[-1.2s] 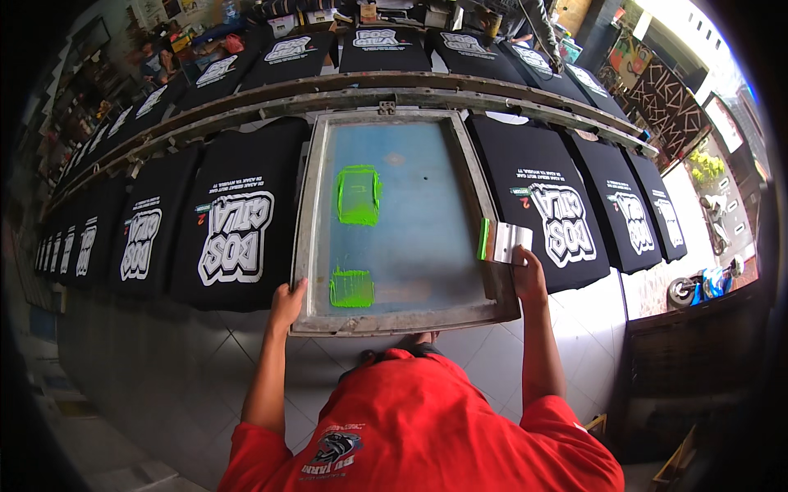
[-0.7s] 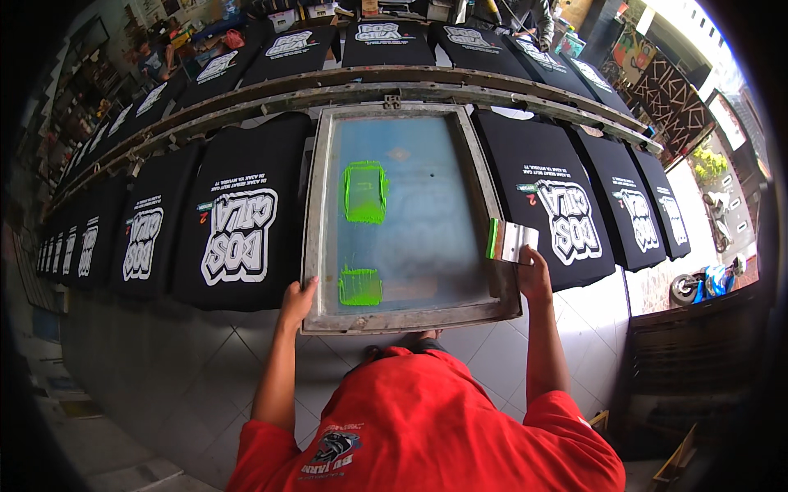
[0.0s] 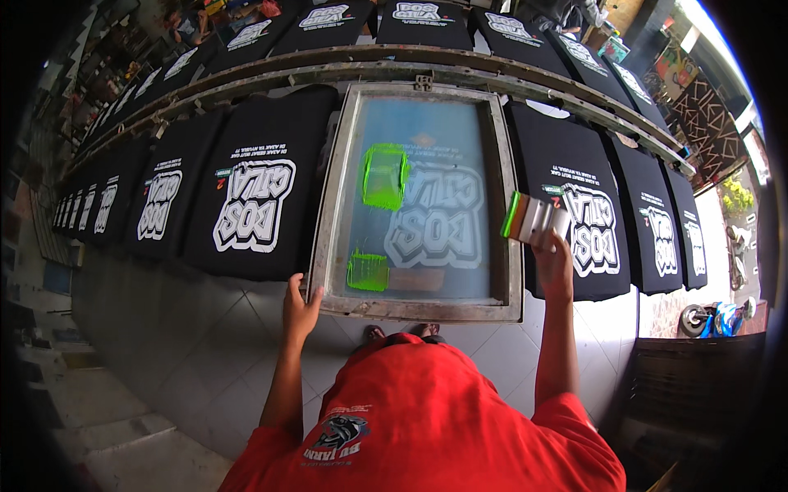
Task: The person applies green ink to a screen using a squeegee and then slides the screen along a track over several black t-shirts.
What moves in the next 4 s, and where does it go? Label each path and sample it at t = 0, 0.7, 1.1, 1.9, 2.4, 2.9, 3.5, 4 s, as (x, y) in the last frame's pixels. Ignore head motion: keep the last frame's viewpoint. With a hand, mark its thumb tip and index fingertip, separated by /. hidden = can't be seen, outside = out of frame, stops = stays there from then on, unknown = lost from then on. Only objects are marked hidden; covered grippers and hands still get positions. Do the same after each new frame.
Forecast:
left hand: (323, 287)/(303, 272) (345, 300)/(317, 274) (342, 300)/(313, 276) (344, 303)/(315, 276) (345, 319)/(319, 274) stops
right hand: (555, 235)/(548, 229) (402, 146)/(405, 132) (391, 152)/(388, 139) (399, 161)/(407, 152) (396, 169)/(399, 159) (398, 162)/(398, 151) (398, 169)/(401, 160) (396, 169)/(397, 161)

